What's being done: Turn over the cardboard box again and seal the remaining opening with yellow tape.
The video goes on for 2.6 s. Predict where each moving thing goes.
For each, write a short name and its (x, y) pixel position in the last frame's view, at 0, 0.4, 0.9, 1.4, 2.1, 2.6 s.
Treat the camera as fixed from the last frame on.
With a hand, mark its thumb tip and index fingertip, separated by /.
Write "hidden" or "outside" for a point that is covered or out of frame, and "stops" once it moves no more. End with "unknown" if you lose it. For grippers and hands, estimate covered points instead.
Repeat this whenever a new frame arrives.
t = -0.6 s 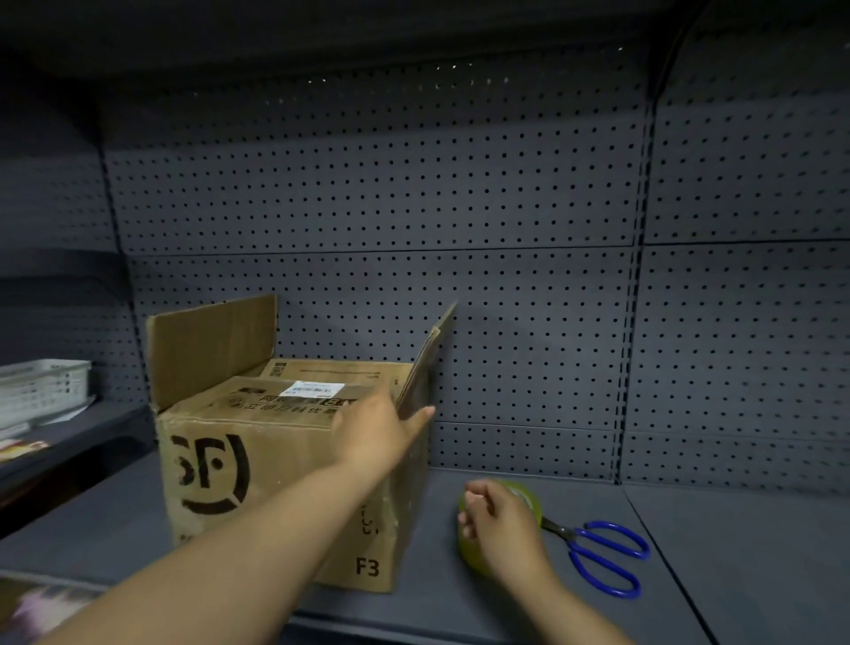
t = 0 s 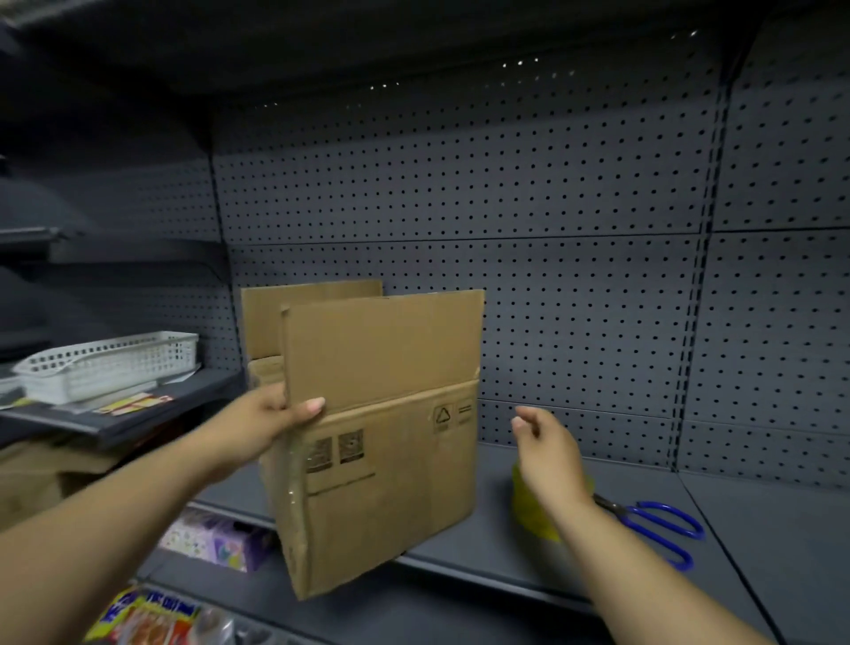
brown SF cardboard box: (365, 439) (272, 427) (210, 421) (262, 431) (329, 418) (326, 415)
left hand: (330, 400)/(337, 399) (217, 383)/(162, 372) (253, 380)/(179, 346) (189, 383)/(203, 342) (261, 343)/(269, 332) (266, 348)/(267, 331)
right hand: (518, 416)/(513, 404) (387, 444)/(369, 414) (271, 471)/(261, 426) (310, 416)/(304, 382) (356, 402)/(343, 367) (352, 392)/(349, 351)

